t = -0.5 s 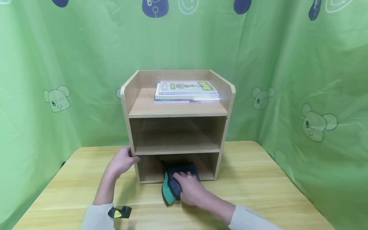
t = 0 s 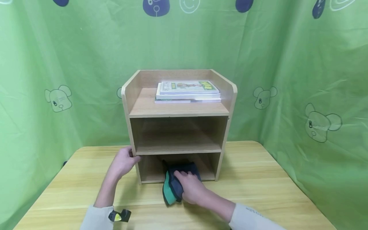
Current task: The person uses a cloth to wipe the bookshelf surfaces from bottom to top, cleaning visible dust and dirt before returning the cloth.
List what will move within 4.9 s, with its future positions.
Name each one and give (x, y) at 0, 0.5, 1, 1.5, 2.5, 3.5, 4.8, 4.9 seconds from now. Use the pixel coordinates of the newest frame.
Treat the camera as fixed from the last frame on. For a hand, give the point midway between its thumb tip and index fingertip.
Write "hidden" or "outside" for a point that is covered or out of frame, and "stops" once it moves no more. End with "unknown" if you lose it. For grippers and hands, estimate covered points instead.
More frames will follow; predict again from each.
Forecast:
navy and green cloth: (179, 181) (180, 178) (176, 173) (182, 147) (202, 148) (198, 148) (191, 149) (186, 149)
right hand: (189, 182) (190, 179) (190, 169) (196, 143) (208, 149) (194, 151) (191, 152) (185, 153)

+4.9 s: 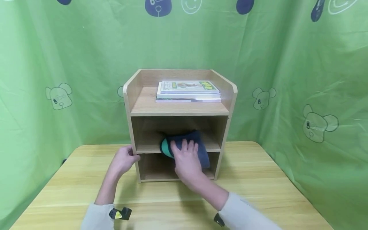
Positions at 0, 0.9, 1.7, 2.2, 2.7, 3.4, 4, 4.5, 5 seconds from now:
navy and green cloth: (186, 148) (160, 147) (188, 147) (205, 147) (198, 147) (161, 148) (168, 148) (194, 147) (205, 147)
right hand: (185, 151) (154, 150) (184, 153) (204, 150) (194, 152) (156, 153) (163, 156) (191, 151) (204, 148)

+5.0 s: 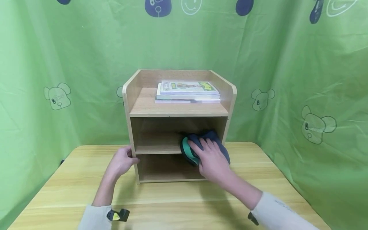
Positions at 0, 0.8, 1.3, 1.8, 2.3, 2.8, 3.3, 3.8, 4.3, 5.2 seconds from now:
navy and green cloth: (205, 148) (196, 148) (178, 148) (178, 148) (188, 149) (200, 149) (188, 150) (165, 138) (144, 129) (143, 132)
right hand: (204, 149) (193, 150) (175, 151) (171, 147) (186, 149) (200, 150) (189, 151) (176, 138) (155, 130) (150, 128)

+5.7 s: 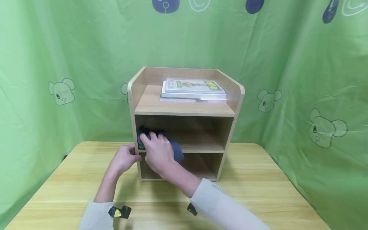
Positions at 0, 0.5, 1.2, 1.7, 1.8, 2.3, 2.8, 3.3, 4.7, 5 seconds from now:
navy and green cloth: (160, 142) (161, 147) (153, 135) (152, 131) (152, 132) (151, 134) (160, 143) (167, 147) (177, 145) (173, 141)
right hand: (156, 143) (154, 148) (154, 130) (151, 126) (151, 126) (152, 128) (155, 143) (167, 145) (182, 149) (181, 144)

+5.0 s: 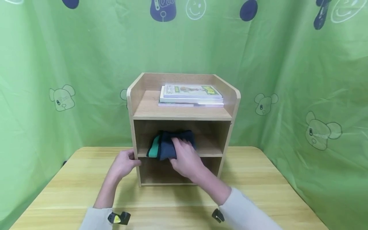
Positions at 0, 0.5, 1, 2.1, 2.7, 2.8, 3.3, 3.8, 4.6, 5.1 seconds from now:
left hand: (151, 158) (151, 157) (151, 157) (151, 157) (151, 157) (151, 156) (151, 156) (141, 143) (180, 140) (202, 152)
right hand: (180, 148) (180, 152) (183, 141) (233, 150) (227, 154) (226, 156) stops

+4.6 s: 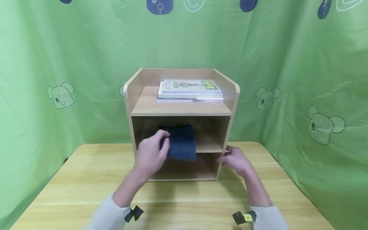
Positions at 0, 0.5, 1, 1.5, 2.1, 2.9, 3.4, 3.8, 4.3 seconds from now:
navy and green cloth: (173, 142) (172, 142) (172, 142) (181, 145) (200, 146) (221, 133) (226, 130) (224, 131) (211, 142)
left hand: (179, 137) (202, 148) (200, 147) (208, 150) (223, 150) (234, 128) (236, 127) (234, 131) (231, 147)

